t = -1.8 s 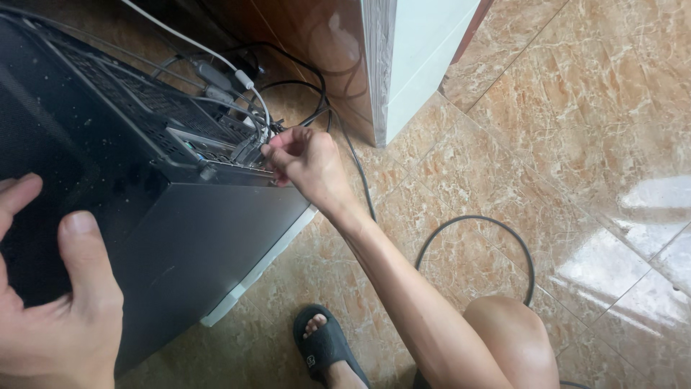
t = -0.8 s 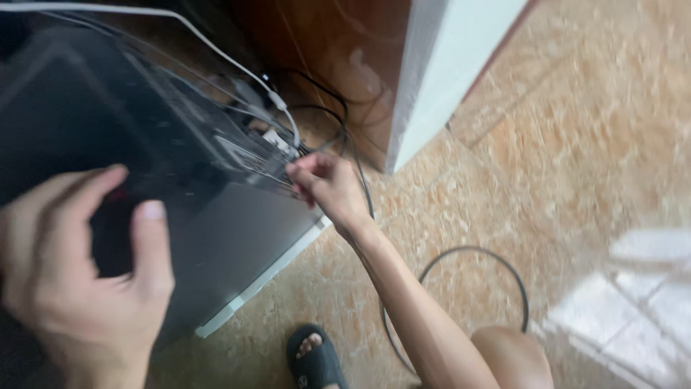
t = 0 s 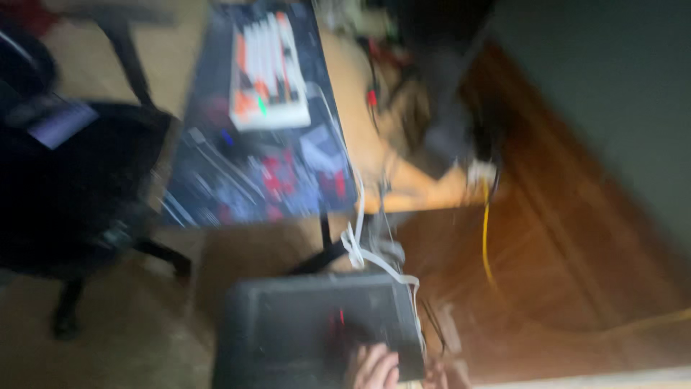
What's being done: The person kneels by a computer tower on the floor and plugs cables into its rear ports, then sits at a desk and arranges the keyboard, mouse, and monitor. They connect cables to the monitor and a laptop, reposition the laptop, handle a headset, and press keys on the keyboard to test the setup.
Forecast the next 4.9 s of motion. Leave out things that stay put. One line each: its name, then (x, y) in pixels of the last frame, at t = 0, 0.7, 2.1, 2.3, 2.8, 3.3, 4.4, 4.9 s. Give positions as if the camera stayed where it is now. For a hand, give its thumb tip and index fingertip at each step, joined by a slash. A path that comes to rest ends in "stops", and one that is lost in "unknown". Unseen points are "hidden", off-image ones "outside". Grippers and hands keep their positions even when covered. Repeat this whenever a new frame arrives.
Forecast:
white and orange keyboard: (268, 73) (268, 73) (268, 73) (268, 73) (334, 51) (347, 21) outside outside
teal-handled scissors: hidden hidden (334, 19) (334, 19) (334, 19) (334, 19) outside outside
black inline cable remote with red light: (373, 100) (373, 100) (373, 100) (373, 100) (373, 100) (373, 100) (445, 17) outside
left hand: (393, 368)/(392, 354) outside (283, 4)/(287, 3) outside outside outside outside outside
right hand: (431, 344)/(429, 345) outside (363, 145)/(360, 160) (399, 118)/(404, 137) (375, 24)/(394, 51) (393, 36)/(402, 68) (435, 20)/(453, 17) (423, 19)/(435, 17)

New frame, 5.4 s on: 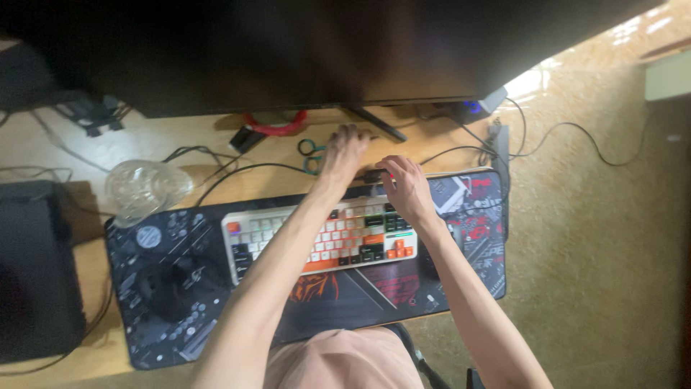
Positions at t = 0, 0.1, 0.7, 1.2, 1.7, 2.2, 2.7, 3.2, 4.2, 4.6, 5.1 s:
teal-handled scissors: (317, 155) (331, 163) stops
black inline cable remote with red light: (375, 175) (381, 177) (405, 197) stops
small black speaker: (486, 104) (486, 104) (486, 104) (478, 113) (499, 123) (507, 132) (500, 129) (524, 134) stops
coiled black cable bundle: (488, 149) (488, 149) (488, 149) (488, 149) (488, 149) (488, 149) (488, 149) (488, 149) (488, 149) (488, 149) (496, 169)
left hand: (355, 144)/(359, 134) (352, 144)/(357, 135) (415, 173)/(422, 158) (476, 156)/(472, 129) (473, 142)/(457, 124) (447, 141)/(441, 132) (454, 141)/(447, 135) (455, 143)/(440, 135) (455, 142)/(438, 130) (472, 170)/(467, 152) (497, 179)/(506, 165)
right hand: (385, 177)/(380, 165) (400, 179)/(396, 167) (526, 154)/(551, 135) (484, 142)/(525, 105) (509, 150)/(546, 103) (499, 143)/(538, 106) (490, 144)/(524, 104) (518, 145)/(552, 108) (544, 148)/(535, 128) (546, 162)/(539, 156) (521, 178)/(517, 171)

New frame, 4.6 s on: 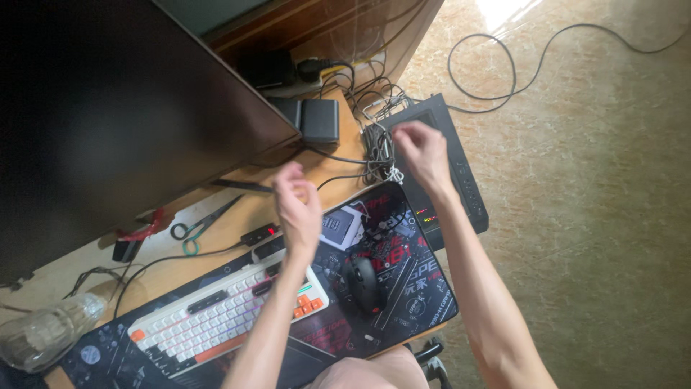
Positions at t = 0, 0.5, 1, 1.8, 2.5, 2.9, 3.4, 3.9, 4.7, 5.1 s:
coiled black cable bundle: (377, 151) (373, 156) (379, 155) (390, 160) (389, 166) (388, 165) (385, 163) (385, 164) (388, 160) (390, 156)
left hand: (311, 182)/(298, 166) (348, 176)/(353, 156) (342, 200)/(341, 191) (389, 173)/(389, 168) (378, 170)/(385, 161) (374, 169)/(383, 157) (372, 168)/(380, 158) (371, 167)/(382, 159) (373, 163)/(383, 155) (379, 163)/(388, 156)
right hand: (395, 132)/(392, 127) (385, 159)/(382, 152) (400, 174)/(399, 161) (395, 176)/(402, 173) (403, 175)/(401, 174) (401, 176)/(403, 174) (388, 176)/(396, 173) (397, 174)/(403, 171) (394, 174)/(401, 171) (403, 164)/(409, 164)

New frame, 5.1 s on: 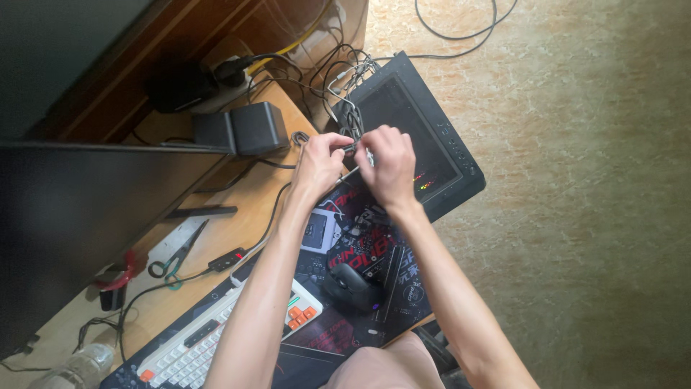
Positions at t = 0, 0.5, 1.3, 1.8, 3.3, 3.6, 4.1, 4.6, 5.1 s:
left hand: (339, 150)/(348, 140) (339, 153)/(350, 142) (340, 153)/(349, 142) (342, 153)/(346, 140) (318, 171)/(328, 159) (319, 168)/(328, 159) (320, 173)/(326, 167) (348, 146)/(346, 139) (340, 144)/(338, 138)
right hand: (359, 148)/(366, 146) (363, 159)/(360, 163) (368, 139)/(367, 146) (357, 171)/(361, 169) (364, 150)/(358, 154) (373, 139)/(368, 145) (362, 125)/(357, 134) (369, 125)/(364, 130) (377, 134)/(373, 138)

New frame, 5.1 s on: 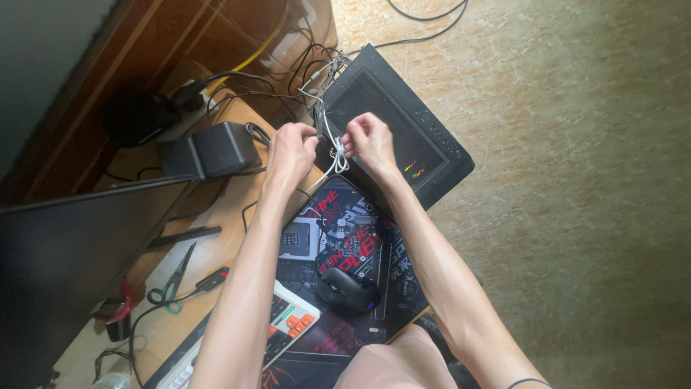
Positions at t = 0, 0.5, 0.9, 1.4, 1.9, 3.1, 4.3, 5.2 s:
left hand: (314, 138)/(312, 132) (314, 141)/(313, 133) (311, 144)/(311, 132) (313, 143)/(312, 138) (314, 142)/(313, 137) (312, 143)/(317, 131) (324, 139)/(327, 130) (323, 142)/(318, 122)
right hand: (350, 123)/(348, 128) (332, 139)/(333, 143) (331, 139)/(333, 142) (332, 139)/(330, 140) (316, 161)/(328, 135) (328, 143)/(329, 138) (339, 140)/(342, 129) (329, 142)/(332, 138)

